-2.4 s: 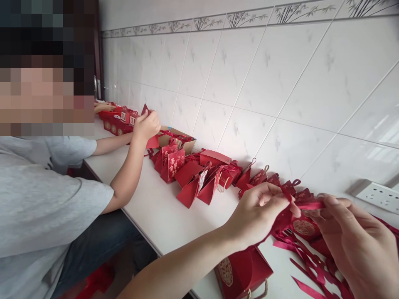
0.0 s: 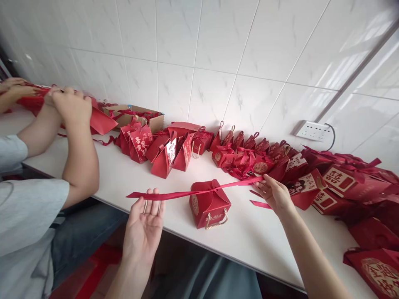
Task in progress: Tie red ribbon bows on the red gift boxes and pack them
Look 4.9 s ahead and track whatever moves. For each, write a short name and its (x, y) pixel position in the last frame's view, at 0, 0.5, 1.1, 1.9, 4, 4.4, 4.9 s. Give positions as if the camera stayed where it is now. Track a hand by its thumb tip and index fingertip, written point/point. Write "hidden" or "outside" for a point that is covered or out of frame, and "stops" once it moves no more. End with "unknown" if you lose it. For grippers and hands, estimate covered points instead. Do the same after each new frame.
left hand: (145, 201)/(144, 192) (142, 200)/(140, 193) (199, 189)/(192, 200) (197, 191)/(188, 203) (197, 190)/(187, 205) (196, 197)/(187, 209) (196, 196)/(193, 193)
right hand: (262, 174)/(264, 180) (261, 196)/(264, 200) (224, 189)/(224, 200) (226, 198)/(231, 205) (223, 202)/(224, 209) (225, 201)/(230, 211) (227, 189)/(230, 204)

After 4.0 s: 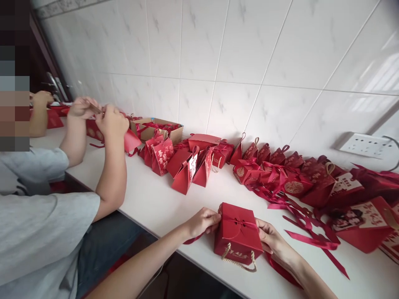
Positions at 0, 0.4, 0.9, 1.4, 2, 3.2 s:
left hand: (222, 212)/(210, 229) (222, 222)/(210, 233) (222, 222)/(218, 216) (222, 221)/(215, 224) (225, 217)/(214, 225) (220, 224)/(216, 227)
right hand: (254, 231)/(254, 238) (257, 231)/(262, 243) (261, 218)/(264, 235) (255, 229)/(262, 237) (251, 220)/(258, 229) (258, 229)/(247, 238)

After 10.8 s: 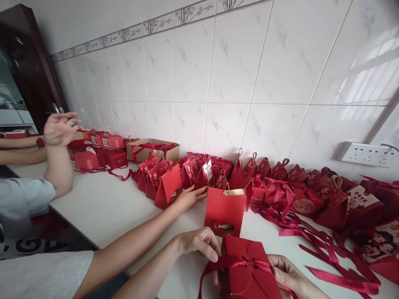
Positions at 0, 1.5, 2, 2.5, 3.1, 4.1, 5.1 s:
square red gift box with rope handles: (249, 270) (244, 257) (246, 271) (252, 280) (258, 286) (258, 283) (257, 291)
red satin ribbon: (248, 262) (244, 264) (245, 264) (251, 263) (256, 266) (256, 270) (255, 271)
left hand: (194, 181)/(198, 179) (199, 208)/(214, 200) (206, 197)/(214, 191) (214, 210)/(222, 209) (238, 269)/(224, 292) (229, 268)/(225, 290) (235, 270)/(226, 286)

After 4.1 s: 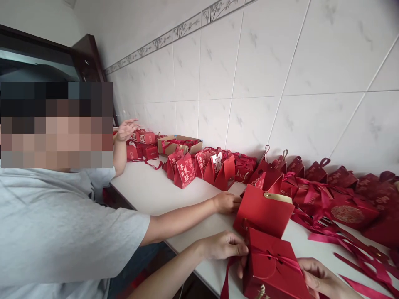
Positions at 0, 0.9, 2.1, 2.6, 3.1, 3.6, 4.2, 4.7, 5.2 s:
square red gift box with rope handles: (274, 267) (273, 271) (274, 274) (274, 272) (273, 272) (272, 269) (273, 270) (273, 269) (290, 275)
red satin ribbon: (273, 257) (272, 255) (273, 259) (274, 256) (271, 255) (271, 252) (272, 252) (272, 255) (288, 256)
red triangular gift box with gold handle: (263, 213) (263, 213) (348, 258) (345, 251) (343, 245) (356, 253) (357, 231) stops
right hand: (301, 273)/(296, 290) (295, 228)/(293, 216) (372, 259)/(381, 254) unknown

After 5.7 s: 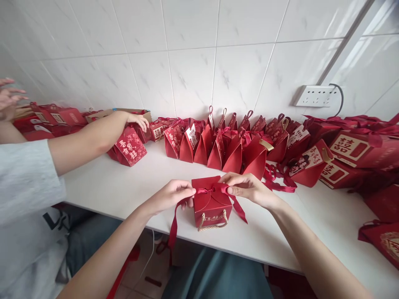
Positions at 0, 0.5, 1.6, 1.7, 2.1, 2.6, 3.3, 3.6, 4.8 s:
left hand: (198, 190)/(192, 200) (204, 184)/(200, 183) (209, 178)/(208, 179) (209, 178)/(208, 180) (205, 178)/(203, 177) (199, 193)/(190, 203) (218, 180)/(219, 182) (214, 177)/(211, 179) (211, 189)/(212, 191)
right hand: (226, 189)/(227, 196) (209, 186)/(203, 187) (212, 181)/(217, 192) (211, 184)/(217, 194) (209, 189)/(212, 191) (209, 189)/(210, 191) (208, 191)/(207, 190) (209, 190)/(209, 191) (214, 186)/(216, 190)

